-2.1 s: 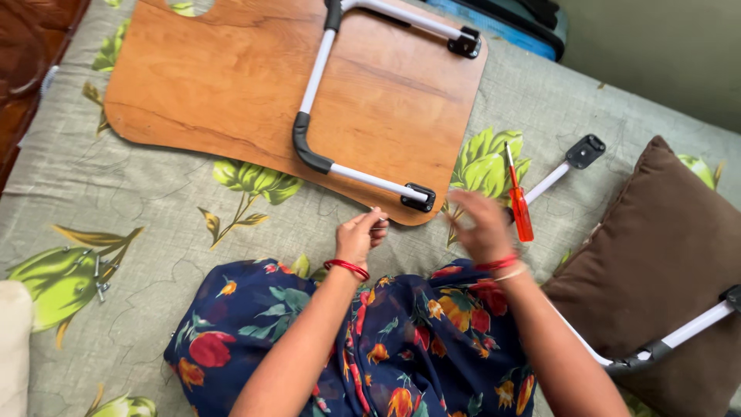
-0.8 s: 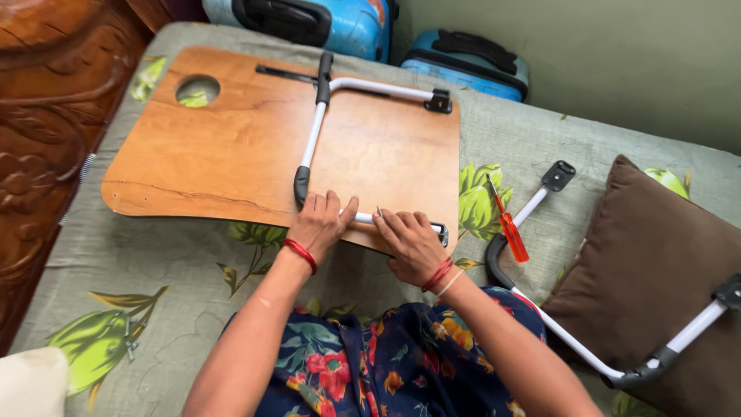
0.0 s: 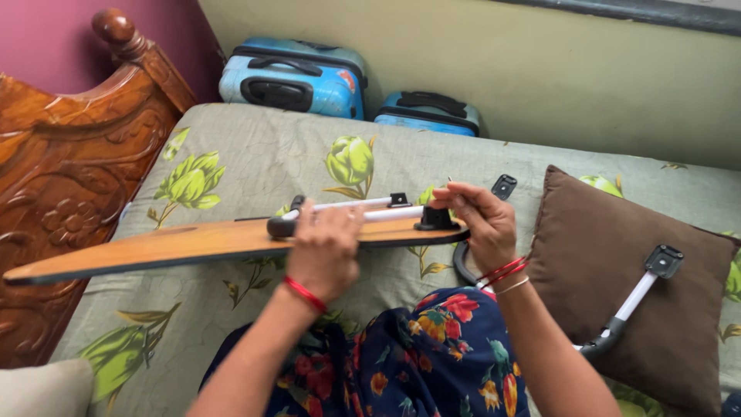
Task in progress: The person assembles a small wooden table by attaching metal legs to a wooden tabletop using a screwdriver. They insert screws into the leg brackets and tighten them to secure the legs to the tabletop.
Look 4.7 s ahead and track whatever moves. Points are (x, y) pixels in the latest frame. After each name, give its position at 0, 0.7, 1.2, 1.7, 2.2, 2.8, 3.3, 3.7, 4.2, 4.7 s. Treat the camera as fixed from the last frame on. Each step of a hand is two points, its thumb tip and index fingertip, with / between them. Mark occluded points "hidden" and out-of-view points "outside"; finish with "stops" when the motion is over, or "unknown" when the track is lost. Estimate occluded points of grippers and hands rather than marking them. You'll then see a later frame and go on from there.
wooden tabletop with attached metal leg: (249, 237) (279, 218) (277, 219) (271, 223) (269, 226) (266, 223) (265, 229) (268, 234) (272, 250) (246, 251)
small silver screw: (448, 183) (449, 211) (441, 228) (436, 230) hidden hidden hidden hidden hidden hidden
left hand: (346, 247)/(362, 204) (401, 253)/(401, 216) (395, 255)/(395, 238) (399, 257)/(393, 241) (403, 260)/(399, 242) (413, 248)/(399, 232) (410, 269)/(400, 244) (409, 271)/(401, 246) (413, 269)/(411, 259) (375, 260)/(373, 246)
right hand: (455, 200)/(445, 188) (470, 212)/(460, 210) (453, 224)/(447, 227) (442, 230)/(441, 230) (442, 234)/(445, 229) (447, 225)/(449, 224) (441, 232)/(446, 225) (446, 228)/(439, 219) (446, 247)/(444, 240) (400, 233)/(406, 222)

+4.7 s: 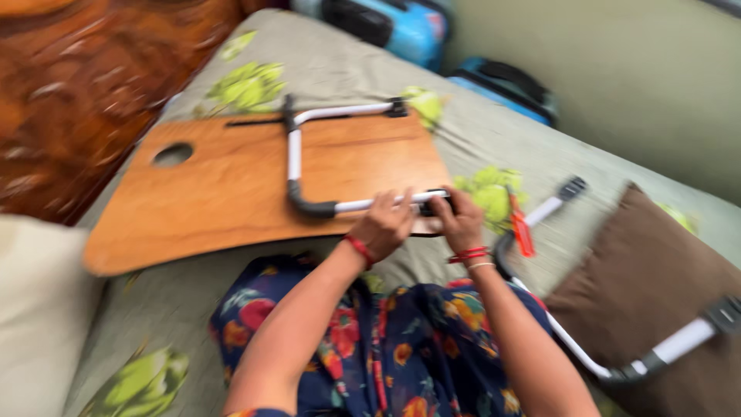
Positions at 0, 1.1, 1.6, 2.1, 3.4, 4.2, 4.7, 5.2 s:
wooden tabletop with attached metal leg: (278, 180) (255, 181) (235, 183) (254, 147) stops
red-handled screwdriver: (520, 226) (520, 226) (520, 226) (520, 226) (455, 236) (422, 232) stops
left hand: (407, 219)/(409, 205) (216, 272)/(213, 279) (197, 342)/(198, 344) (235, 281)/(228, 281) (379, 190)/(377, 191) (387, 201)/(386, 203) (384, 205)/(385, 207) (385, 206)/(386, 209)
right hand: (436, 197)/(443, 188) (276, 242)/(273, 222) (256, 248)/(256, 231) (504, 228)/(507, 224) (455, 225)/(458, 216) (415, 229)/(417, 220) stops

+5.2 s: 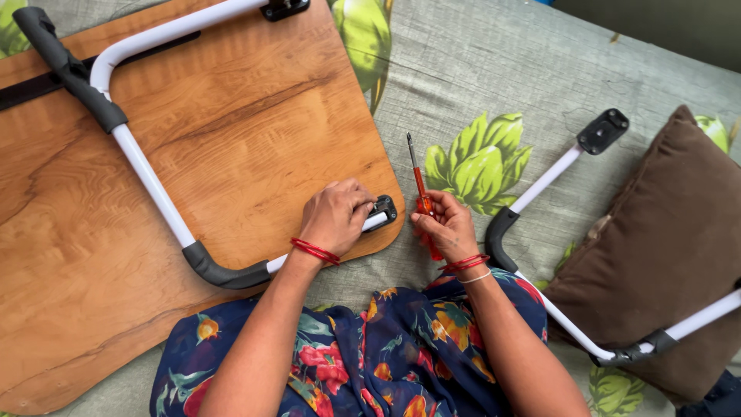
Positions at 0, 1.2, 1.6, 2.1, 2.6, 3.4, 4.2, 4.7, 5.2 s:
wooden tabletop with attached metal leg: (150, 174) (150, 178) (171, 171) (177, 175) (171, 179) (170, 177) (165, 177) stops
red-handled screwdriver: (425, 203) (437, 239) (424, 253) (422, 252) (420, 249) (417, 249) (412, 239) (408, 247) (409, 249)
left hand: (372, 204)/(373, 203) (368, 207)/(364, 178) stops
right hand: (415, 215)/(419, 194) (420, 248)/(430, 225) (420, 272)/(428, 251) (418, 268)/(424, 245) (410, 267)/(432, 247) (407, 261)/(426, 257) (405, 253)/(411, 234) (407, 260)/(408, 243) (407, 259)/(410, 243)

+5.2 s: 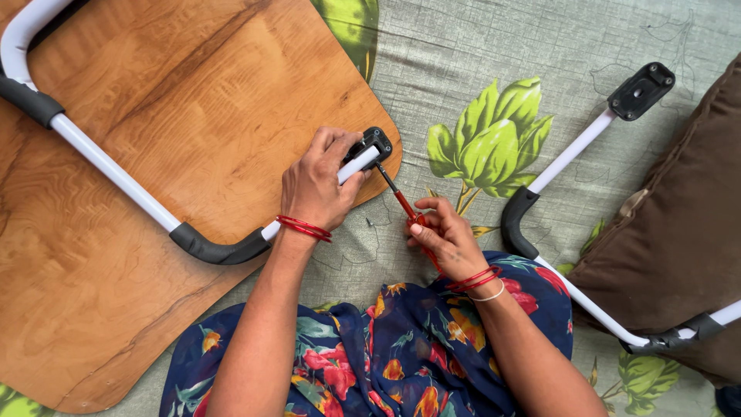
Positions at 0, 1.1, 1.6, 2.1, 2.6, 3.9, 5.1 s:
red-handled screwdriver: (415, 218) (415, 219) (412, 223) (412, 224) (411, 222) (411, 224) (409, 232)
right hand: (414, 226)/(417, 208) (411, 228)/(417, 212) (402, 237)/(411, 218) (406, 234)/(418, 205) (404, 232)/(420, 200) (413, 221)/(409, 208) (415, 225)/(408, 210)

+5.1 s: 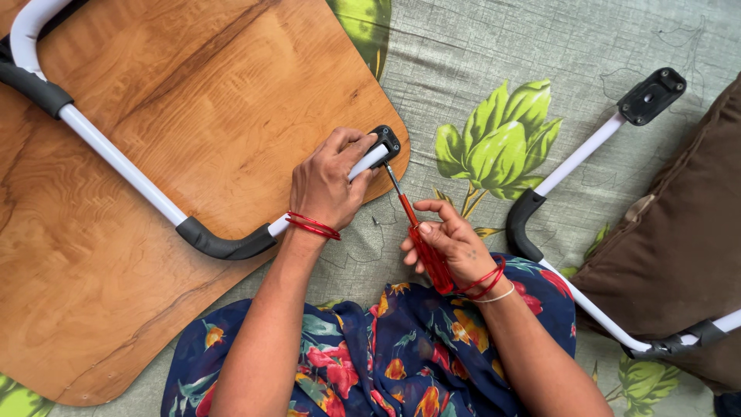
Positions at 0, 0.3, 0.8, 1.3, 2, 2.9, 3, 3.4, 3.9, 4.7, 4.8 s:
wooden tabletop with attached metal leg: (132, 158) (128, 149) (132, 131) (184, 124) (194, 130) (198, 124) (199, 126) (188, 119) (180, 118) (180, 107) (183, 108)
red-handled screwdriver: (418, 232) (416, 224) (421, 215) (454, 186) (447, 188) (430, 185) (426, 185) (424, 186) (430, 187) (427, 181) (424, 184)
left hand: (371, 173)/(375, 137) (368, 170)/(372, 135) (373, 149)/(378, 112) (386, 135)/(383, 107) (387, 138)/(379, 115) (382, 138)/(375, 114) (384, 138)/(377, 114) (382, 135)/(376, 109) (381, 135)/(372, 112) (382, 132)/(375, 106) (383, 132)/(376, 106)
right hand: (424, 225)/(418, 209) (415, 246)/(422, 207) (430, 243)/(435, 223) (472, 212)/(471, 200) (463, 210)/(465, 202) (463, 200)/(460, 197) (462, 197)/(459, 196) (452, 197)/(444, 199) (451, 202)/(458, 196) (453, 201)/(449, 201) (458, 195)/(444, 200)

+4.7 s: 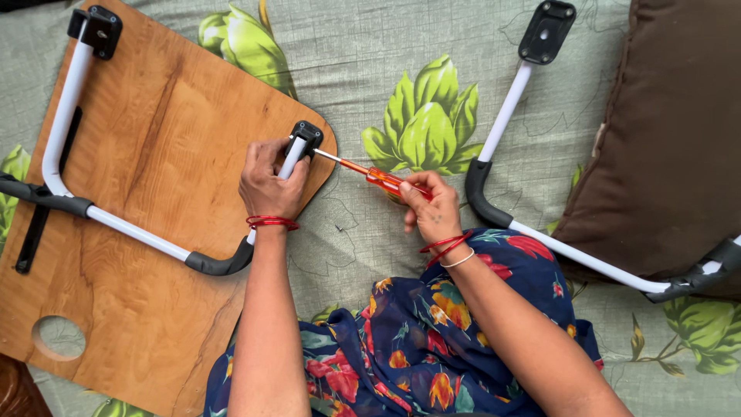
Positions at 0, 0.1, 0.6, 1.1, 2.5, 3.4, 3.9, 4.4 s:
red-handled screwdriver: (375, 177) (374, 181) (372, 181) (374, 177) (370, 180) (366, 189) (372, 183) (362, 196)
right hand: (404, 186)/(406, 186) (406, 179)/(400, 187) (400, 182)/(402, 186) (402, 190)/(413, 177) (382, 201)/(403, 186) (365, 214)/(385, 195) (376, 195)/(398, 178) (369, 212)/(383, 206)

